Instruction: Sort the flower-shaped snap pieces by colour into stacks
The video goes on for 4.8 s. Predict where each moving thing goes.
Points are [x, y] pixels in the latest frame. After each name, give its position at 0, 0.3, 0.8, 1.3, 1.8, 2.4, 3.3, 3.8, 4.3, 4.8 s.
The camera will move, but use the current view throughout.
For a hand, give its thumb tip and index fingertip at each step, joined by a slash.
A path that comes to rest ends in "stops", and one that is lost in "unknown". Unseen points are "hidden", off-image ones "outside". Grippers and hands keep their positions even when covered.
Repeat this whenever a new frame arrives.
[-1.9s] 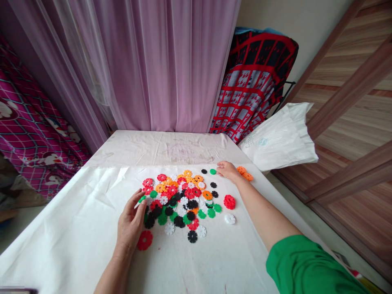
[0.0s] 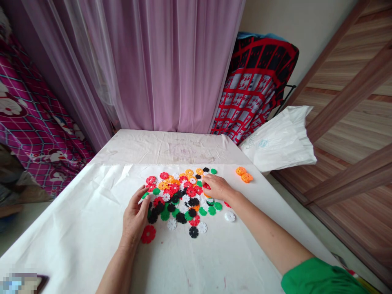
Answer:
green flower snap piece: [200, 184] [200, 184] [200, 184] [201, 183] [218, 167] [214, 170] hidden hidden hidden [214, 171]
black flower snap piece: [198, 176] [198, 176] [198, 176] [198, 176] [198, 176] [198, 176] [198, 176] [206, 169] stops
right hand: [206, 188]/[203, 187] [203, 186]/[198, 183] [202, 187]/[198, 180] [203, 187]/[201, 183] [218, 170]/[218, 166] [214, 172]/[213, 167] [208, 176]/[205, 177] [204, 171]/[205, 167] [207, 170]/[205, 167] [217, 187]/[214, 184]

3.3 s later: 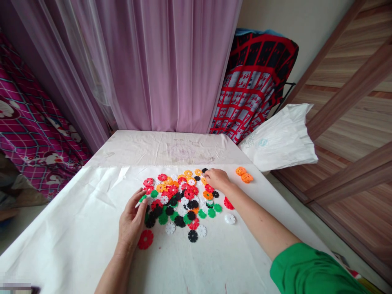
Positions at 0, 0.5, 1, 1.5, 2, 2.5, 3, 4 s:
black flower snap piece: [197, 178] [205, 169] [204, 170] [205, 170] [205, 170] hidden hidden hidden
black flower snap piece: [215, 185] [215, 185] [215, 185] [215, 184] [209, 169] [205, 169] [205, 170] hidden
black flower snap piece: [216, 194] [216, 194] [216, 194] [216, 194] [216, 194] [216, 194] [216, 194] [205, 169]
right hand: [207, 177]/[204, 178] [203, 172]/[205, 168] [206, 171]/[204, 167] [217, 188]/[214, 185] [210, 173]/[208, 168] [206, 171]/[204, 167] [219, 198]/[215, 193] [206, 171]/[204, 167]

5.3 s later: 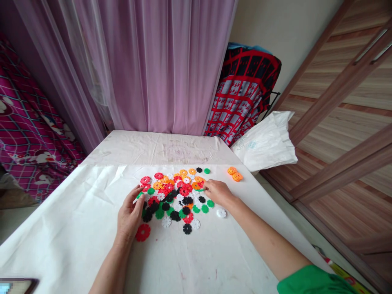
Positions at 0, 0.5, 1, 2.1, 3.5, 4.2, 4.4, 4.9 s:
black flower snap piece: [202, 199] [201, 197] [199, 168] stops
green flower snap piece: [211, 203] [211, 203] [211, 203] [210, 203] [206, 170] [206, 171] [206, 171] hidden
green flower snap piece: [205, 209] [205, 209] [205, 209] [205, 209] [205, 209] [207, 197] [211, 173] [207, 169]
right hand: [207, 190]/[203, 192] [201, 201]/[197, 197] [202, 166]/[199, 165] [209, 194]/[203, 194] [210, 175]/[206, 174] [209, 199]/[203, 195] [212, 176]/[209, 172] [208, 170]/[206, 167]

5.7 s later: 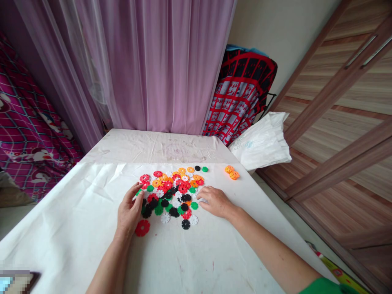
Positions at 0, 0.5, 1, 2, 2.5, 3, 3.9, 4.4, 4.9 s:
green flower snap piece: [195, 206] [201, 189] [205, 168] [205, 168] [205, 169] [205, 169] hidden hidden hidden
green flower snap piece: [192, 190] [192, 190] [192, 190] [192, 190] [194, 186] [194, 185] [205, 172] stops
right hand: [201, 202]/[197, 201] [203, 192]/[200, 186] [206, 169]/[205, 166] [205, 171]/[201, 168] [193, 193]/[193, 186] [196, 187]/[196, 186] [208, 171]/[207, 171] [206, 166]/[208, 168] [210, 170]/[207, 169]

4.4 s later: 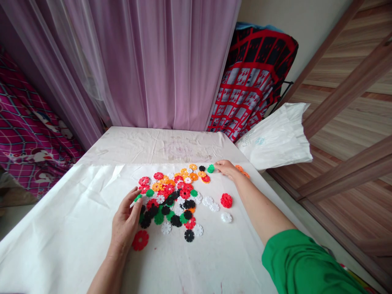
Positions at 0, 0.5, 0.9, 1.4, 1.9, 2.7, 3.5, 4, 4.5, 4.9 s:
green flower snap piece: [194, 193] [194, 193] [194, 193] [194, 192] [212, 167] stops
red flower snap piece: hidden hidden hidden hidden hidden [158, 204] [158, 204] [158, 204] [158, 204] [160, 212]
left hand: [142, 198]/[141, 192] [141, 198]/[142, 192] [141, 198]/[141, 191] [141, 197]/[142, 192] [142, 197]/[142, 192] [140, 198]/[142, 191] [166, 229]/[164, 209] [167, 238]/[170, 224] [170, 224]/[162, 208] [170, 222]/[166, 214]
right hand: [212, 166]/[214, 168] [216, 170]/[212, 169] [216, 169]/[211, 168] [194, 197]/[193, 193] [213, 170]/[213, 163] [211, 215]/[206, 216] [203, 229]/[196, 227] [206, 230]/[199, 227] [203, 238]/[196, 239] [213, 235]/[207, 234]

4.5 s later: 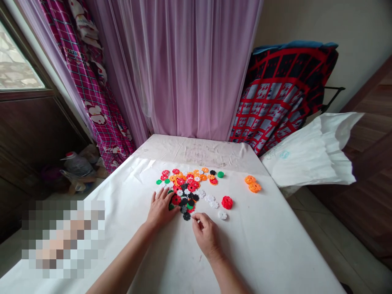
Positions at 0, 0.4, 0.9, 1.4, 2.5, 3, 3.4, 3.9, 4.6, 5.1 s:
red flower snap piece: [176, 199] [175, 201] [193, 225] [228, 202] [227, 202] [227, 202] [227, 202] [227, 202] hidden hidden
red flower snap piece: [158, 212] [158, 212] [158, 212] [158, 212] [158, 212] [159, 214] [172, 214] [199, 220] [228, 203] [228, 202]
left hand: [177, 206]/[174, 194] [177, 203]/[176, 198] [191, 222]/[192, 223] [166, 217]/[168, 206] [151, 208]/[150, 201] [160, 217]/[157, 210] [169, 210]/[168, 214] [194, 214]/[191, 219] [160, 208]/[160, 205] [159, 208]/[160, 206]
right hand: [197, 220]/[191, 219] [204, 220]/[200, 219] [200, 223]/[197, 224] [237, 197]/[235, 198] [229, 207]/[223, 198] [232, 202]/[231, 195] [231, 207]/[230, 207] [206, 217]/[205, 221] [234, 200]/[234, 202] [236, 201]/[236, 201]

